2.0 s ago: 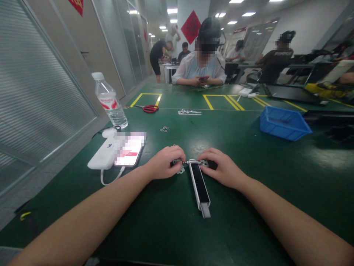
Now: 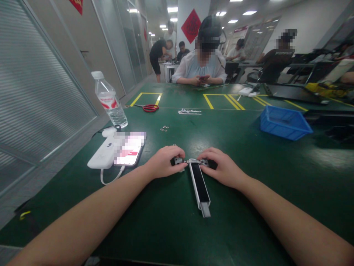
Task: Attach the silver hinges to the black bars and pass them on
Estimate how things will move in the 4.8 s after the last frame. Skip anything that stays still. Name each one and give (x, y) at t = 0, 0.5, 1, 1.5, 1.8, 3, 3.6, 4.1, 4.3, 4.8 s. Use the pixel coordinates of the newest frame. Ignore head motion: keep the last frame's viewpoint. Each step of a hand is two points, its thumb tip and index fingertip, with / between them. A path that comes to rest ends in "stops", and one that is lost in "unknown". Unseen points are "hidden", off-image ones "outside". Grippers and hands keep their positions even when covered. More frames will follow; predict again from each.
small metal nut: hidden hidden hidden hidden hidden (174, 145) (175, 146) (175, 149) (176, 150) (182, 148)
left hand: (185, 165)/(183, 161) (188, 164)/(186, 163) (185, 166)/(187, 162) (185, 165)/(184, 164) (185, 165)/(185, 163) (169, 139)/(174, 138) (172, 150)/(180, 140) (174, 150)/(180, 145) (174, 149)/(179, 145) (181, 151)/(182, 145)
right hand: (201, 166)/(197, 162) (201, 166)/(196, 162) (200, 165)/(197, 162) (201, 165)/(199, 162) (201, 164)/(198, 163) (206, 153)/(200, 156) (208, 150)/(204, 157) stops

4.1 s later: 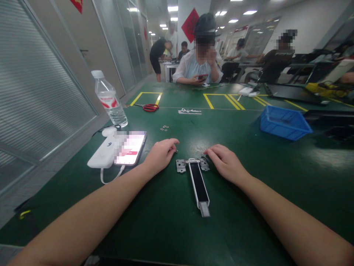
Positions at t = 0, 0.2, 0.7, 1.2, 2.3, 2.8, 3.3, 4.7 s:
left hand: (174, 150)/(180, 145) (174, 149)/(179, 145) (181, 151)/(182, 145) (193, 165)/(196, 156) (187, 161)/(192, 158) (182, 161)/(186, 159) stops
right hand: (207, 150)/(204, 157) (207, 151)/(203, 157) (207, 151)/(204, 156) (199, 166)/(197, 162) (207, 158)/(203, 156) (204, 163)/(201, 162) (204, 163)/(201, 162) (204, 159)/(202, 161)

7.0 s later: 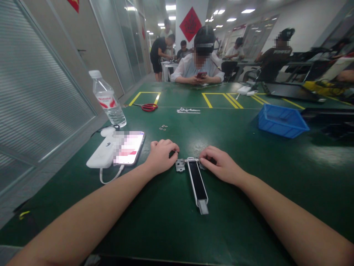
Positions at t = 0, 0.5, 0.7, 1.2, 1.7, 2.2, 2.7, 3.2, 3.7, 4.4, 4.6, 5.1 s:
left hand: (175, 153)/(178, 153) (175, 154)/(178, 154) (175, 154)/(178, 154) (175, 153)/(178, 154) (175, 154)/(178, 154) (175, 154)/(178, 153) (175, 154)/(178, 154) (178, 157)/(182, 157) (180, 163)/(184, 162) (179, 164)/(185, 161) stops

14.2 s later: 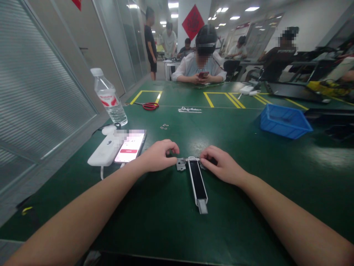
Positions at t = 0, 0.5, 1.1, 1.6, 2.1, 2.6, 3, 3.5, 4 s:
left hand: (175, 161)/(177, 156) (170, 164)/(173, 165) (180, 163)/(183, 162) stops

